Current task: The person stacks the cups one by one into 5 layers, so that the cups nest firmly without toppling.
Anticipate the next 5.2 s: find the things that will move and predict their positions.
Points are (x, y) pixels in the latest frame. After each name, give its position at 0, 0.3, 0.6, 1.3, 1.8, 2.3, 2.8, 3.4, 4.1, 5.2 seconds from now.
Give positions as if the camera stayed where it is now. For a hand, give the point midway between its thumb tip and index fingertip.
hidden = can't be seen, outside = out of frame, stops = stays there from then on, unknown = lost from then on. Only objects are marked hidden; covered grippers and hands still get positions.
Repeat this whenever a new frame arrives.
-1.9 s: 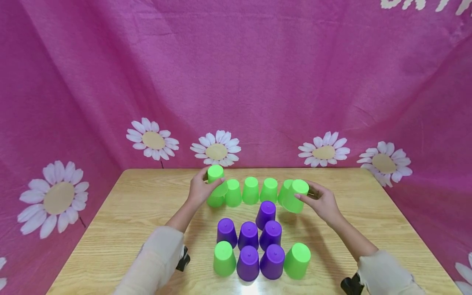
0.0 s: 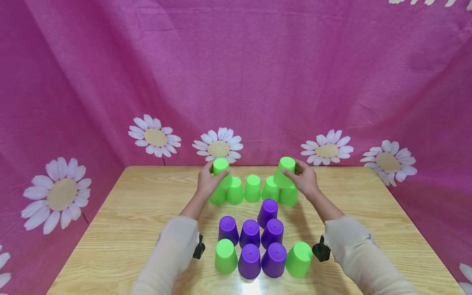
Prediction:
left hand: (227, 164) (228, 164) (228, 164) (219, 169) (211, 179) (209, 188) (209, 197) (218, 213) (224, 233) (230, 246)
right hand: (288, 164) (290, 166) (291, 168) (297, 175) (298, 186) (300, 196) (302, 203) (302, 214) (300, 236) (302, 250)

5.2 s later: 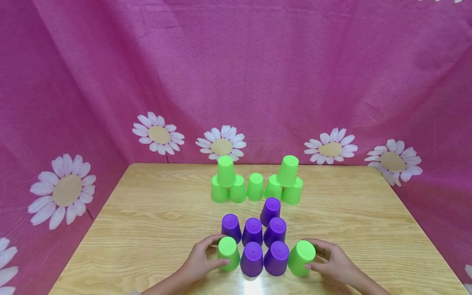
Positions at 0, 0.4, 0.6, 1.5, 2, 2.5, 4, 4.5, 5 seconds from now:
green plastic cup: (229, 254) (229, 254) (228, 254) (224, 246) (221, 240) (220, 230) (227, 199) (232, 190) (242, 184)
green plastic cup: (302, 258) (302, 258) (303, 256) (309, 235) (308, 227) (305, 222) (287, 195) (283, 189) (275, 182)
left hand: (232, 244) (233, 245) (232, 244) (228, 236) (226, 230) (224, 221) (229, 192) (236, 184) (246, 177)
right hand: (305, 249) (305, 248) (306, 246) (312, 226) (312, 219) (307, 214) (292, 189) (288, 184) (279, 177)

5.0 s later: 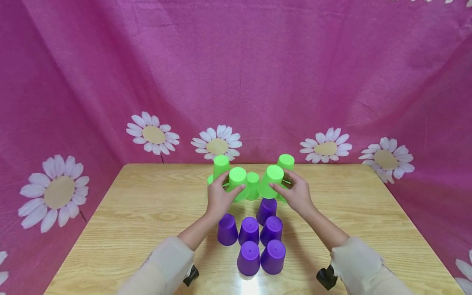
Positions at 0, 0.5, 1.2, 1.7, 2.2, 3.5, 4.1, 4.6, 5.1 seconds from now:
green plastic cup: (238, 184) (241, 180) (245, 174) (247, 172) (247, 169) stops
green plastic cup: (271, 181) (268, 177) (265, 173) stops
left hand: (242, 176) (245, 174) (248, 169) (248, 167) (248, 163) (246, 160) (247, 163) (245, 175) (242, 192)
right hand: (275, 176) (272, 171) (268, 168) (266, 166) (266, 165) (268, 161) (270, 163) (272, 176) (270, 190)

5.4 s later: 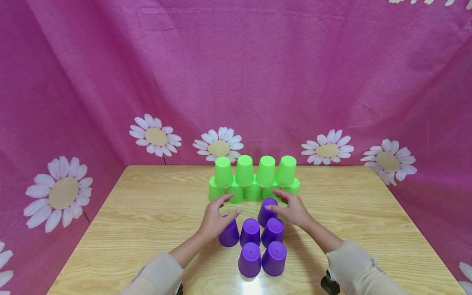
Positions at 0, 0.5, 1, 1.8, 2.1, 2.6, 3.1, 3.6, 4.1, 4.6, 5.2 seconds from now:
purple plastic cup: (229, 233) (229, 233) (229, 231) (228, 231) (228, 231) (224, 226) (223, 217) (222, 202) (223, 193) (223, 182) (225, 172)
purple plastic cup: (268, 211) (268, 211) (268, 211) (268, 210) (270, 210) (275, 207) (277, 203) (278, 197) (280, 188) (280, 179) (278, 172)
left hand: (240, 200) (236, 209) (235, 216) (234, 223) (233, 224) (229, 217) (228, 209) (226, 196) (227, 187) (227, 177) (228, 166)
right hand: (272, 196) (271, 201) (271, 203) (272, 204) (273, 203) (278, 199) (280, 195) (281, 189) (283, 182) (283, 173) (281, 165)

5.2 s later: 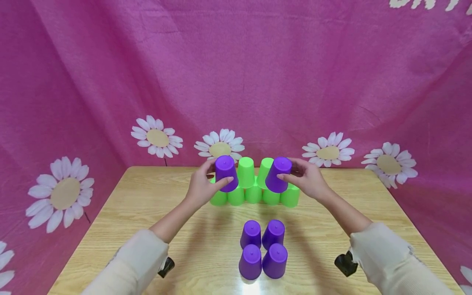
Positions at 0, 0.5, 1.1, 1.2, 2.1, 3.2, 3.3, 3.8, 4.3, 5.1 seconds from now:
purple plastic cup: (226, 174) (228, 164) (231, 158) (231, 155) (232, 150) stops
purple plastic cup: (279, 175) (275, 163) (269, 158) (267, 156) (260, 151) stops
left hand: (229, 168) (232, 159) (234, 152) (234, 149) (236, 145) (238, 145) (238, 144) (232, 148) (220, 157) (228, 181)
right hand: (282, 168) (279, 156) (273, 152) (271, 150) (263, 144) (264, 142) (264, 142) (268, 141) (277, 149) (281, 174)

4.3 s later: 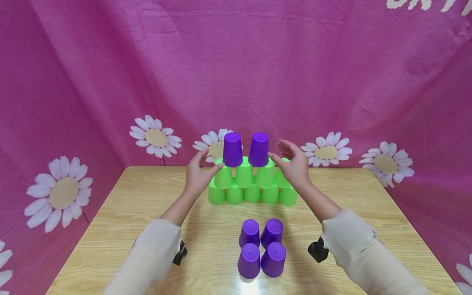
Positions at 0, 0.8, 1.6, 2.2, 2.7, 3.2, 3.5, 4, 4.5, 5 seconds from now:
purple plastic cup: (272, 232) (272, 232) (272, 232) (272, 232) (272, 232) (272, 231) (273, 232) (274, 231) (279, 225) (283, 216)
left hand: (219, 156) (227, 180) (238, 200) (243, 210) (248, 217) (250, 221) (250, 221) (255, 225) stops
right hand: (276, 148) (279, 173) (278, 195) (279, 209) (277, 218) (275, 224) (274, 225) (275, 223) (282, 214) (286, 206)

